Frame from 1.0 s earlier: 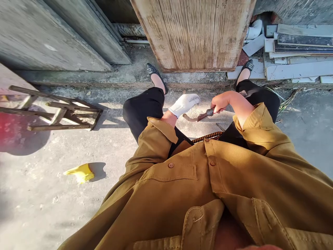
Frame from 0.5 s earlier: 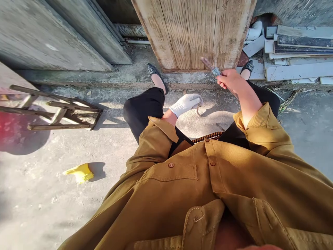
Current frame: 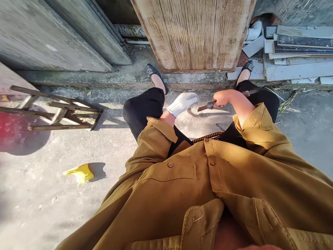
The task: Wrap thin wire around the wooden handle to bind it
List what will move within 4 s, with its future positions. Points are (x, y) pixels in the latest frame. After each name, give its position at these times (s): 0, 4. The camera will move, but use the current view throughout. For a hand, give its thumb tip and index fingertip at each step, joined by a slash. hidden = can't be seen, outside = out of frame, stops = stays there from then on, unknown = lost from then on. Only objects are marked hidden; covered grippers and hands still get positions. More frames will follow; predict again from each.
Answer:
wooden handle with wire binding: (207, 106) (204, 122)
right hand: (214, 108)/(217, 107) (213, 125)/(214, 122)

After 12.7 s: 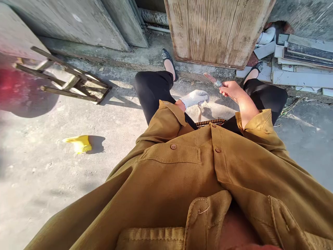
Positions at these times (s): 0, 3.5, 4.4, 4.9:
wooden handle with wire binding: (215, 82) hidden (214, 97) (212, 86)

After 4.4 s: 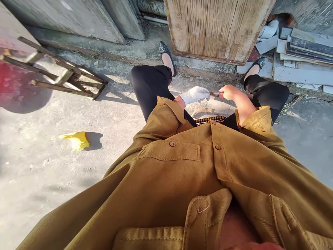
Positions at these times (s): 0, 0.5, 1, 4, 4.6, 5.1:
wooden handle with wire binding: (214, 94) (212, 82) (216, 91) (210, 97) (215, 84) (212, 102)
right hand: (221, 98)/(222, 98) (214, 90)/(219, 92) (221, 95)/(221, 95) (215, 103)/(220, 102) (220, 90)/(221, 93) (216, 107)/(221, 105)

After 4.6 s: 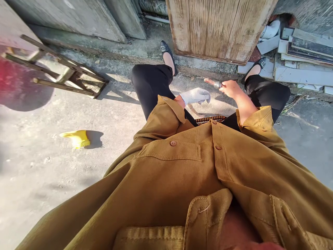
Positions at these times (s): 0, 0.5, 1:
wooden handle with wire binding: (215, 84) (212, 102) (214, 93)
right hand: (221, 90)/(222, 93) (217, 107)/(221, 105) (219, 99)/(221, 98)

